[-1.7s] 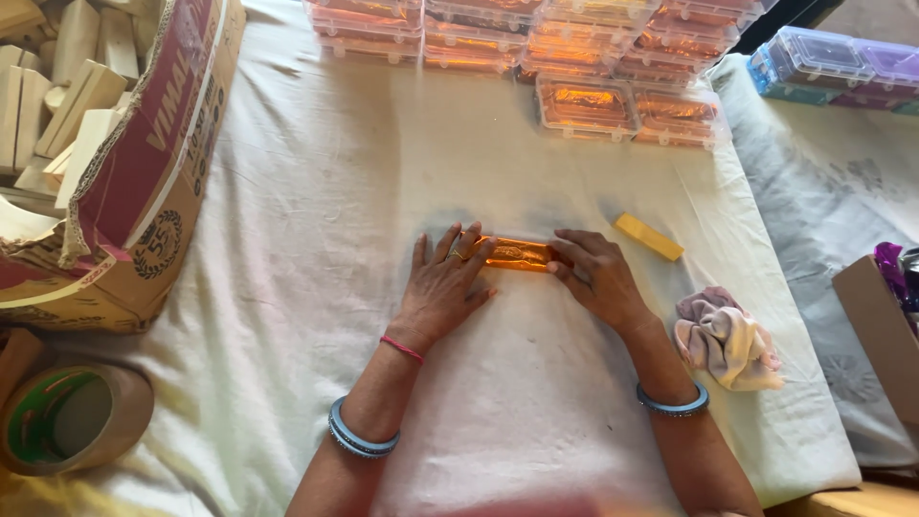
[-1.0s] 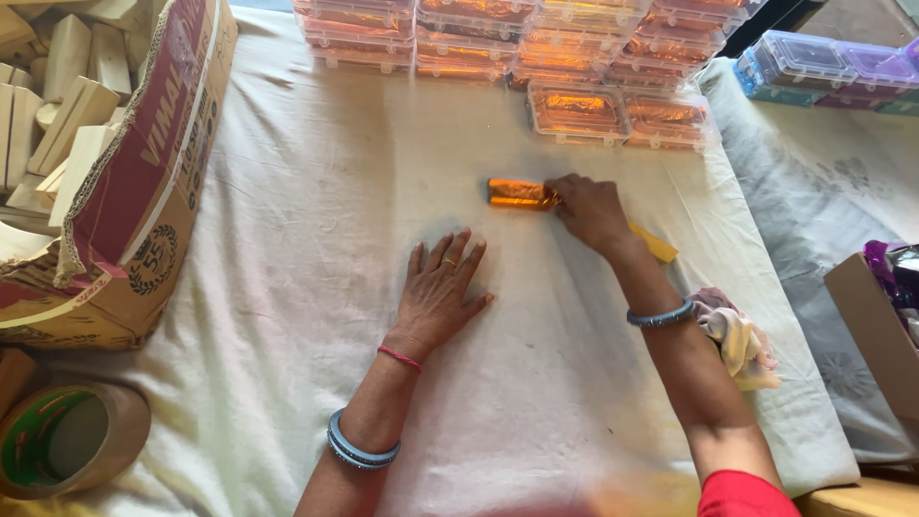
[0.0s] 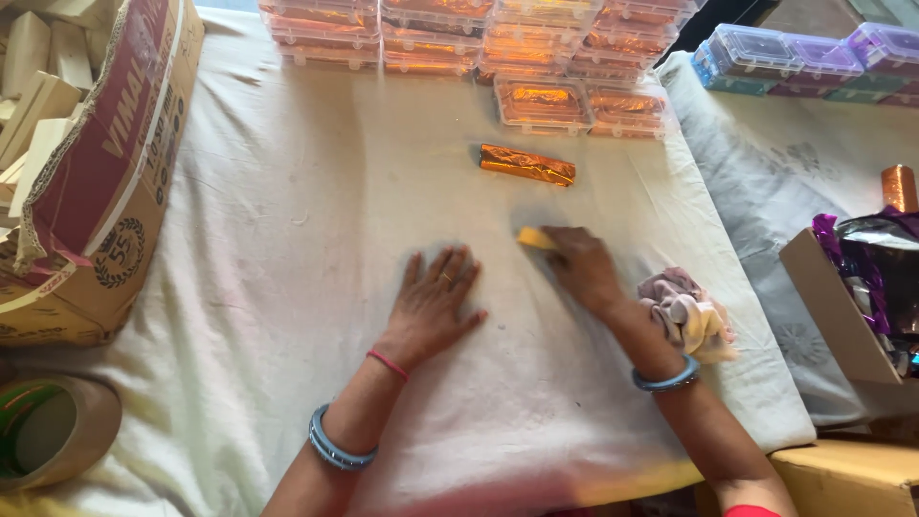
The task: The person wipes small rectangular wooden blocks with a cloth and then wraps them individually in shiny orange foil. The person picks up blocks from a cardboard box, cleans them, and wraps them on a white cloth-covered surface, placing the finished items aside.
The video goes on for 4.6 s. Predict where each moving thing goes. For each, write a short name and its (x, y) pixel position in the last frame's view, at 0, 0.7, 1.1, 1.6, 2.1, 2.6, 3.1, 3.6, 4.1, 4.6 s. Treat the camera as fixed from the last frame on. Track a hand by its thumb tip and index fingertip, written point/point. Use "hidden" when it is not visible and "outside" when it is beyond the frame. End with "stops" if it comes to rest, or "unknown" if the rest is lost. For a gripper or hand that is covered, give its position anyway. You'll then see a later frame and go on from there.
small rectangular wooden block: (547, 241) (496, 246) (500, 247) (494, 244) (493, 245) (495, 245) (492, 245) (503, 227) (513, 217) (530, 226)
orange and silver foil sheet: hidden outside outside outside outside outside outside (365, 265) (455, 252) (472, 266)
left hand: (483, 314)/(473, 262) (394, 445)/(384, 395) outside outside outside outside outside (439, 312)/(445, 305) (476, 322)/(489, 323) (435, 306)/(454, 291)
right hand: (549, 257)/(545, 228) (501, 257)/(500, 222) (505, 254)/(507, 223) (502, 250)/(502, 221) (501, 252)/(503, 227) (502, 253)/(501, 225) (498, 251)/(499, 224) (509, 241)/(513, 216) (522, 233)/(515, 215) (486, 268)/(499, 212)

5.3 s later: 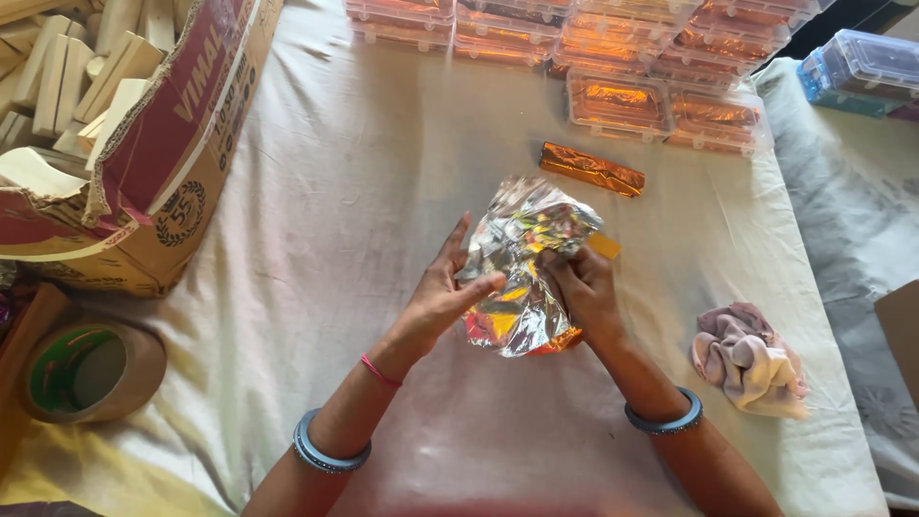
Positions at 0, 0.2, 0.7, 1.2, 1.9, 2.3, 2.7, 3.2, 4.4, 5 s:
small rectangular wooden block: (599, 244) (599, 244) (599, 244) (599, 244) (599, 244) (573, 219) (604, 203) (492, 250) (504, 241) (505, 244)
orange and silver foil sheet: (527, 266) (518, 269) (505, 258) (500, 278) stops
left hand: (492, 269)/(464, 219) (478, 283)/(474, 239) (490, 303)/(457, 240) (467, 260)/(465, 223) (525, 331)/(511, 254) (525, 349)/(523, 270) (525, 350)/(521, 271) (522, 350)/(525, 276) (517, 349)/(518, 282) (517, 348)/(518, 281)
right hand: (550, 253)/(544, 248) (540, 261)/(545, 256) (525, 274)/(527, 244) (501, 317)/(505, 258) (517, 278)/(509, 242) (564, 247)/(566, 228) (605, 220)/(614, 203) (527, 257)/(514, 232) (534, 246)/(528, 225) (523, 254)/(523, 230)

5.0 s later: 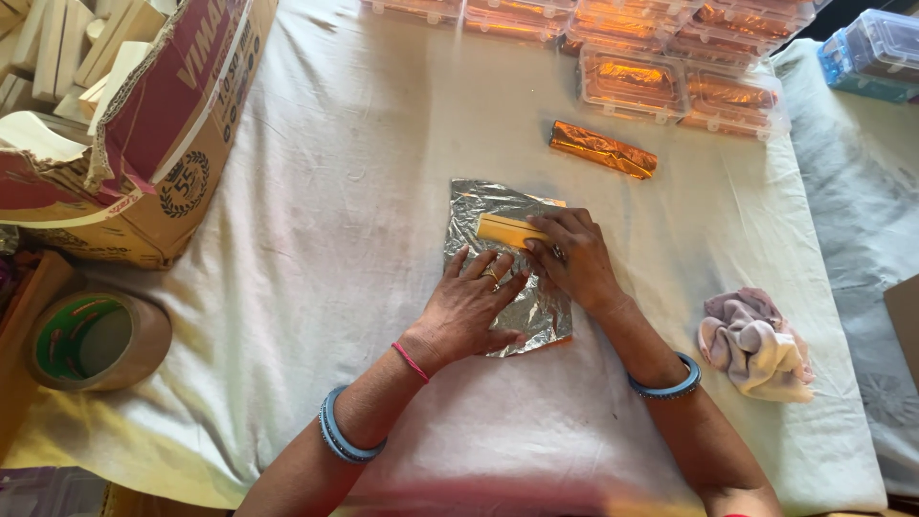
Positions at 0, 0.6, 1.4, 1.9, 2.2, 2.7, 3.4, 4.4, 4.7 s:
small rectangular wooden block: (513, 233) (543, 228) (543, 228) (543, 228) (562, 240) hidden hidden hidden hidden
orange and silver foil sheet: (510, 267) (513, 267) (545, 261) (550, 258) (551, 263) (546, 255) (547, 251) (550, 240) (556, 240)
left hand: (521, 338)/(523, 270) (524, 338)/(525, 272) (554, 316)/(559, 258) (556, 316)/(558, 257) (536, 241)/(551, 217) (505, 235)/(512, 230) (503, 234)/(510, 231) (552, 271)/(552, 237) (531, 227)/(543, 200)
right hand: (530, 243)/(530, 219) (518, 212)/(532, 183) (583, 227)/(582, 220) (588, 247)/(574, 229) (581, 252)/(567, 234) (572, 252)/(571, 241) (581, 247)/(587, 218) stops

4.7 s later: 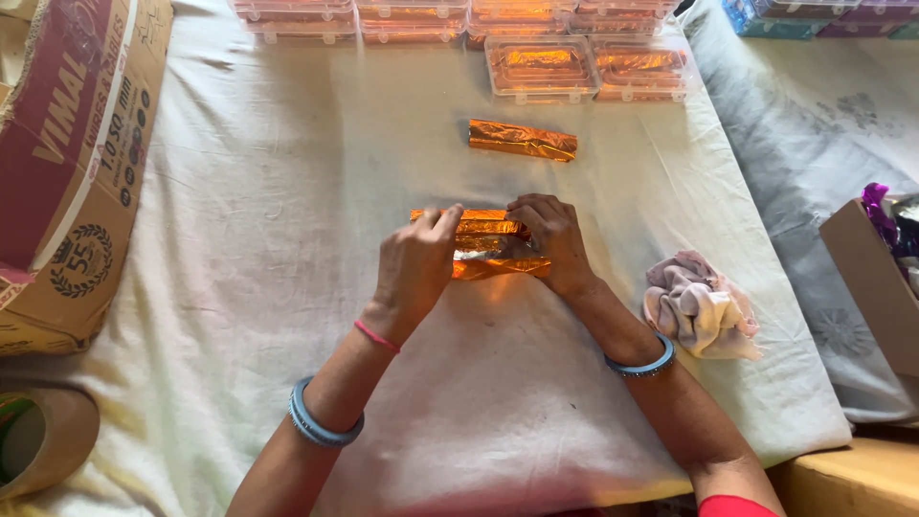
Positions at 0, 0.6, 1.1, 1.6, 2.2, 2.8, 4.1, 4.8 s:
orange and silver foil sheet: (480, 243) (487, 240) (480, 243) (468, 256) (470, 254) (473, 256) (469, 255) (463, 256)
left hand: (450, 235)/(457, 205) (455, 228)/(464, 207) (475, 264)/(480, 235) (445, 299)/(418, 301) (467, 318)/(441, 306) (512, 347)/(515, 302) (510, 349)/(511, 306) (510, 348)/(509, 296)
right hand: (503, 246)/(510, 220) (531, 231)/(521, 201) (498, 240)/(491, 215) (491, 240)/(493, 214) (491, 239)/(493, 216) (508, 223)/(503, 208) (493, 247)/(495, 208) (486, 249)/(489, 215)

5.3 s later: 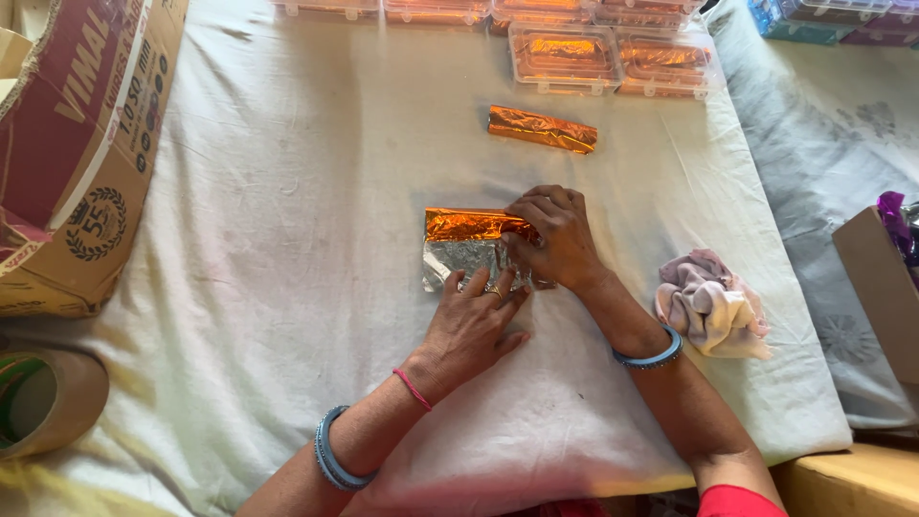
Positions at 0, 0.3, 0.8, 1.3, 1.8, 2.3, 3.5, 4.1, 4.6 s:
orange and silver foil sheet: (481, 240) (480, 239) (476, 244) (474, 248) (476, 238) (478, 247) (489, 257) (500, 255) (496, 255)
left hand: (524, 336)/(522, 289) (524, 335)/(522, 288) (523, 335)/(520, 287) (523, 334)/(520, 286) (519, 335)/(515, 293) (519, 333)/(509, 290) (455, 276)/(460, 257) (468, 277)/(463, 245) (471, 276)/(463, 247)
right hand: (505, 237)/(510, 214) (509, 235)/(513, 214) (507, 240)/(513, 234) (499, 257)/(498, 234) (499, 245)/(501, 217) (511, 248)/(504, 231) (508, 265)/(506, 237) (542, 249)/(538, 235) (475, 307)/(471, 240)

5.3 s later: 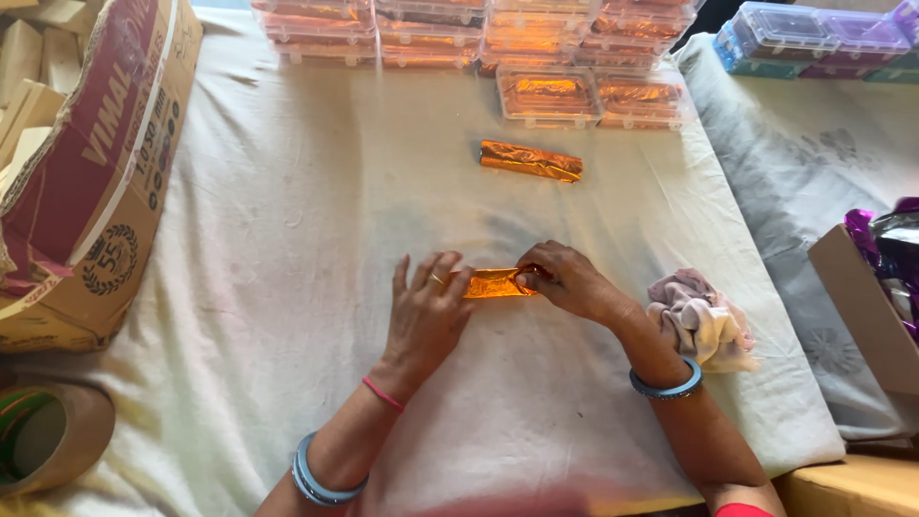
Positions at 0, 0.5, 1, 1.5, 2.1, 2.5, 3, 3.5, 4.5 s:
orange and silver foil sheet: (491, 283) (488, 283) (475, 279) (515, 222) (525, 184) (524, 184) (518, 185) (530, 188) (530, 188)
left hand: (468, 308)/(467, 270) (465, 293)/(450, 256) (458, 286)/(441, 251) (499, 346)/(494, 337) (495, 345)/(492, 336) (495, 344)/(490, 336) (491, 345)/(490, 334) (508, 348)/(508, 302) outside/(148, 495)
right hand: (521, 281)/(522, 271) (520, 283)/(515, 270) (506, 300)/(494, 277) (533, 246)/(529, 227) (544, 204)/(538, 182) (545, 209)/(541, 176) (528, 218)/(518, 192) (506, 245)/(504, 225) (502, 242)/(503, 227)

